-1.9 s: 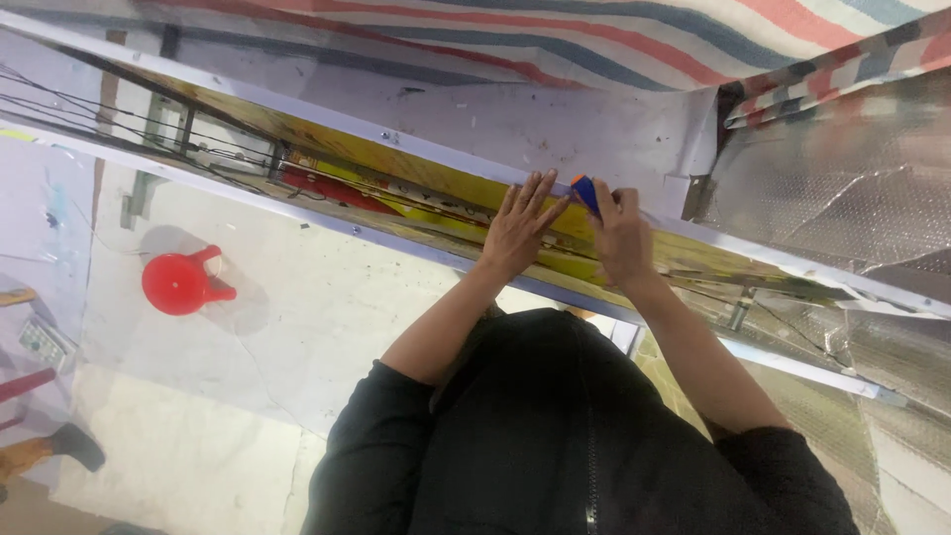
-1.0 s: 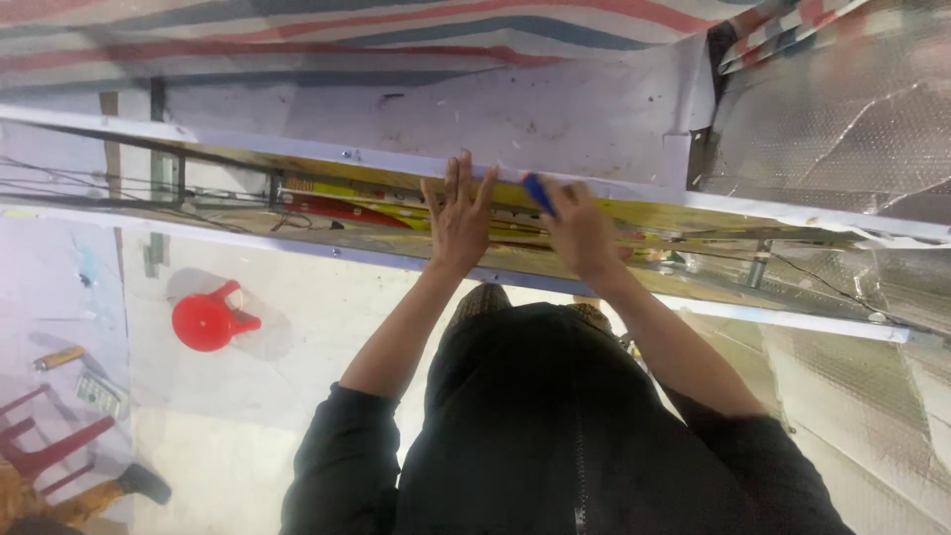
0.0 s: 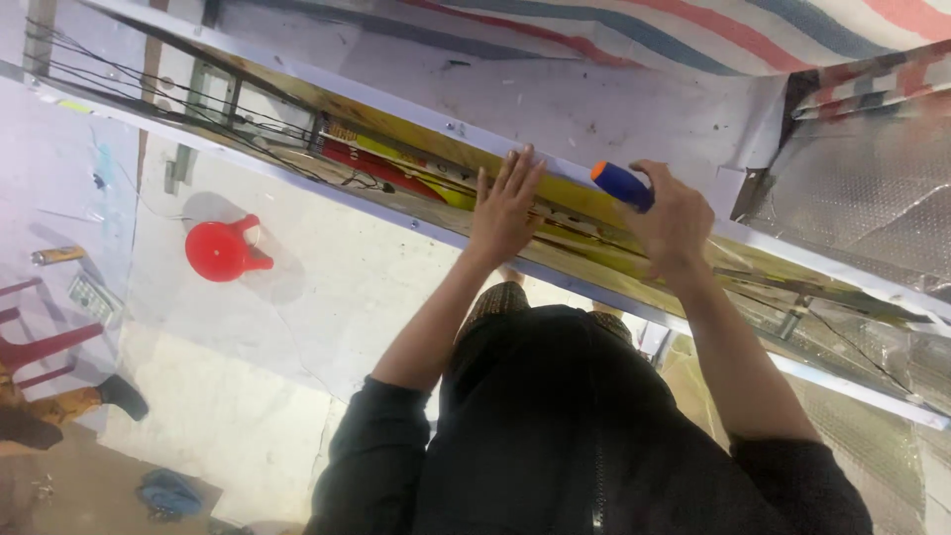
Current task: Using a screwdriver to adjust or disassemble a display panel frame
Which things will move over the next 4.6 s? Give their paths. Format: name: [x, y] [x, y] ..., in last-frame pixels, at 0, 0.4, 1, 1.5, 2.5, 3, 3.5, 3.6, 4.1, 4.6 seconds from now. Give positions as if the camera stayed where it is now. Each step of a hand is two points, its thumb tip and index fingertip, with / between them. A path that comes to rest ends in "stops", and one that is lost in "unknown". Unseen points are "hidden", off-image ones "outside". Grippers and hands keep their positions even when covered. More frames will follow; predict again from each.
blue and orange screwdriver: [630, 189] [586, 157] [574, 186] [642, 189] [573, 272] [561, 268] [558, 260] [557, 256] [607, 278] [604, 295]
left hand: [539, 219]/[546, 160] [502, 146]/[491, 118] [538, 167]/[546, 148] [589, 184]/[584, 166] [501, 259]/[504, 245] [501, 255]/[502, 248] [507, 251]/[499, 242] [506, 248]/[500, 236] [531, 261]/[522, 257] [569, 288]/[573, 264]
right hand: [624, 197]/[636, 164] [585, 174]/[584, 160] [580, 182]/[581, 168] [641, 202]/[644, 197] [573, 281]/[567, 259] [551, 276]/[558, 263] [549, 270]/[556, 261] [549, 268]/[560, 265] [604, 290]/[598, 266] [595, 299]/[594, 278]

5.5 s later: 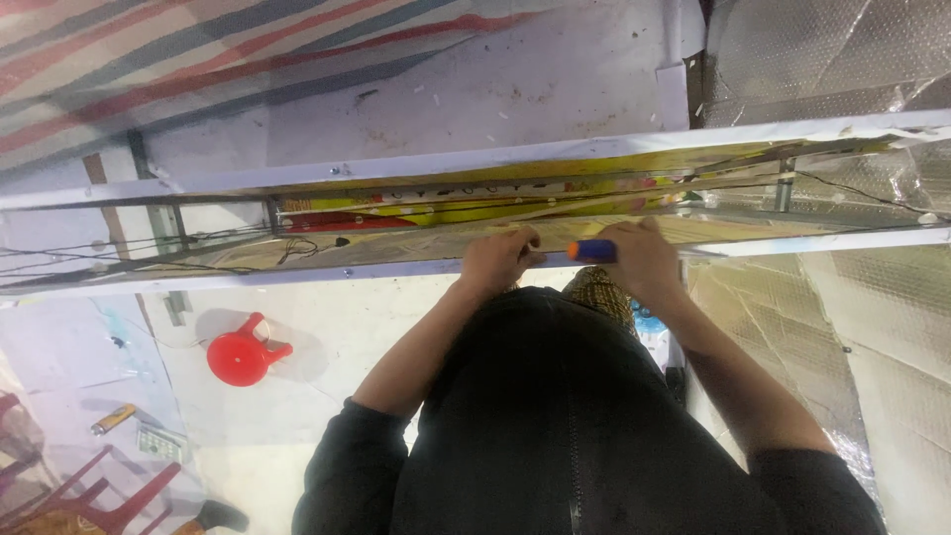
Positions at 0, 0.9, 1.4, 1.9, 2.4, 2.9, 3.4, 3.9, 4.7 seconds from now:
blue and orange screwdriver: [602, 251] [556, 247] [501, 243] [401, 256] [320, 262] [323, 266] [330, 258] [498, 308] [738, 320]
left hand: [533, 256]/[534, 245] [462, 264]/[444, 260] [444, 249]/[439, 229] [336, 267]/[329, 264] [261, 275]/[257, 262] [258, 272]/[250, 272] [254, 189]/[238, 152] [304, 192]/[299, 151] [509, 186]/[511, 166]
right hand: [602, 259]/[600, 246] [539, 266]/[567, 260] [499, 268]/[512, 256] [419, 267]/[392, 239] [340, 225]/[324, 238] [321, 275]/[332, 257] [324, 261]/[315, 232] [491, 290]/[496, 277] [720, 310]/[735, 308]

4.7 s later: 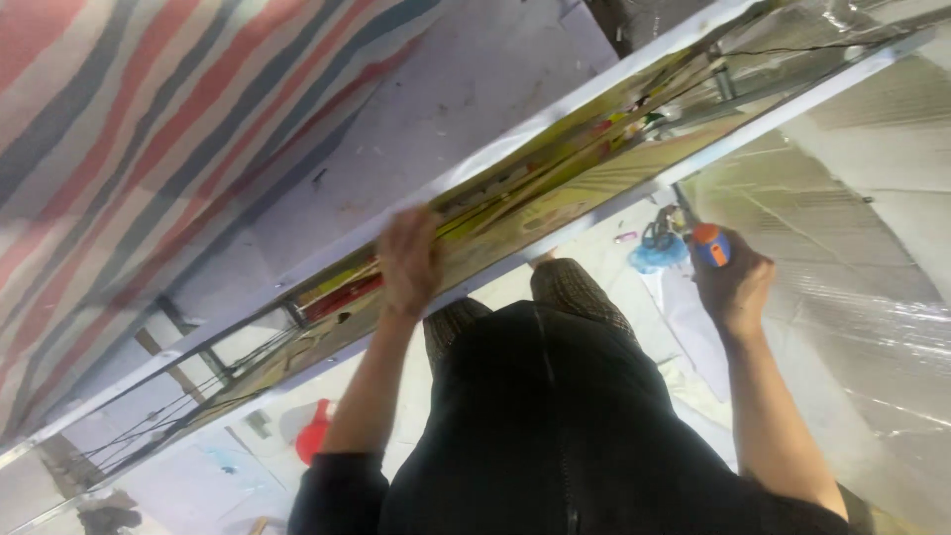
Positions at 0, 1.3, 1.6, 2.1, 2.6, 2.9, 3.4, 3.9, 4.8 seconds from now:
blue and orange screwdriver: [713, 248] [712, 160] [693, 174] [686, 161] [654, 189] [656, 180] [624, 185] [648, 76] outside
left hand: [444, 235]/[437, 217] [627, 215]/[614, 208] [627, 208]/[615, 208] [633, 199]/[618, 199] [617, 199]/[613, 201] [568, 243]/[558, 242] [585, 233]/[566, 244] [566, 106]/[566, 83] [627, 108]/[610, 63]
right hand: [692, 246]/[706, 238] [723, 158]/[706, 143] [707, 180]/[690, 160] [691, 180]/[674, 160] [672, 195]/[648, 187] [658, 197]/[646, 180] [615, 212]/[607, 194] [673, 71]/[637, 54] outside

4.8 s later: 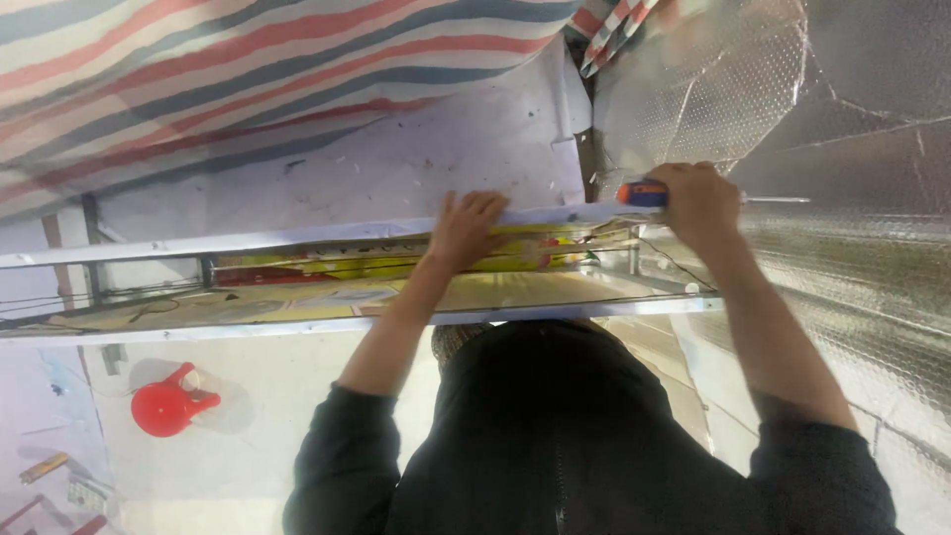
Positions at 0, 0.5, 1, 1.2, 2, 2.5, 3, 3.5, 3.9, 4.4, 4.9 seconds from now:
blue and orange screwdriver: [660, 195] [640, 211] [645, 207] [656, 196] [524, 223] [354, 224] [346, 244] [411, 220] [393, 238] [472, 215] [473, 225]
left hand: [508, 239]/[507, 200] [596, 222]/[584, 210] [614, 217]/[586, 209] [577, 222]/[580, 185] [322, 274]/[308, 260] [308, 240]/[306, 218] [328, 239]/[327, 220] [363, 239]/[366, 209] [382, 234]/[375, 220] [419, 232]/[418, 216] [443, 230]/[436, 220]
right hand: [662, 213]/[654, 181] [648, 223]/[641, 200] [643, 223]/[645, 198] [644, 211]/[655, 186] [534, 229]/[513, 207] [361, 231]/[353, 218] [348, 233]/[354, 236] [406, 236]/[409, 222] [400, 227]/[403, 229] [472, 230]/[472, 221] [480, 227]/[473, 216]

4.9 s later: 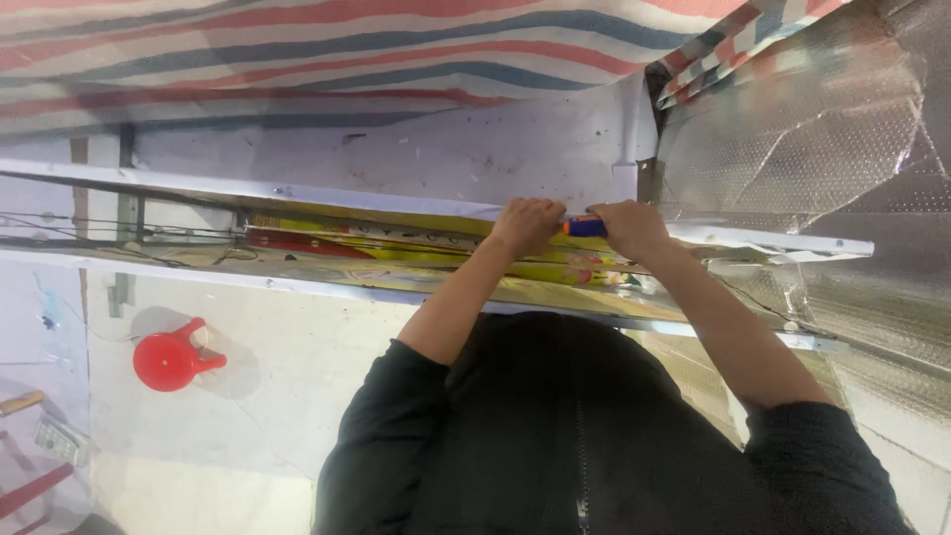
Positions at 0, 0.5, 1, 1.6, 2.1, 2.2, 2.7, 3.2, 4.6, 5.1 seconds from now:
blue and orange screwdriver: [594, 227] [647, 235] [590, 240] [453, 201] [434, 217] [422, 217] [399, 214] [385, 214] [483, 172] [431, 199]
left hand: [562, 227]/[555, 216] [608, 234]/[605, 221] [488, 232]/[497, 193] [410, 211]/[416, 193] [410, 213]/[404, 203] [406, 211]/[403, 202] [383, 211]/[380, 198] [346, 207]/[342, 197] [418, 209]/[421, 192] [419, 212]/[417, 197]
right hand: [602, 230]/[594, 218] [656, 247]/[650, 224] [598, 255]/[585, 217] [457, 213]/[457, 208] [440, 201]/[449, 209] [428, 202]/[430, 203] [402, 202]/[403, 202] [389, 208]/[384, 196] [483, 192]/[486, 153] [434, 216]/[435, 180]

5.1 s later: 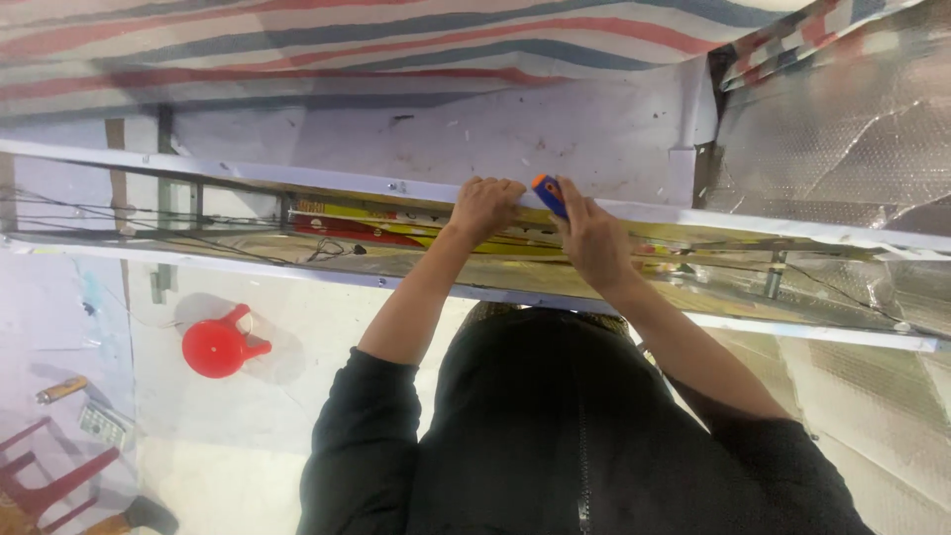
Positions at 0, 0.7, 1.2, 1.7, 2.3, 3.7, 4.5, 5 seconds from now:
blue and orange screwdriver: [554, 199] [584, 215] [610, 208] [656, 204] [779, 223] [848, 239] [781, 206] [826, 221]
left hand: [518, 209]/[517, 193] [518, 211]/[518, 196] [557, 214]/[556, 200] [572, 229]/[583, 186] [606, 242]/[629, 202] [678, 258]/[710, 218] [777, 220]/[737, 214] [768, 237]/[749, 215]
right hand: [556, 217]/[561, 180] [583, 227]/[587, 189] [607, 222]/[616, 189] [649, 222]/[667, 183] [764, 239]/[788, 207] [822, 250]/[855, 223] [780, 226]/[793, 233] [810, 233]/[825, 232]

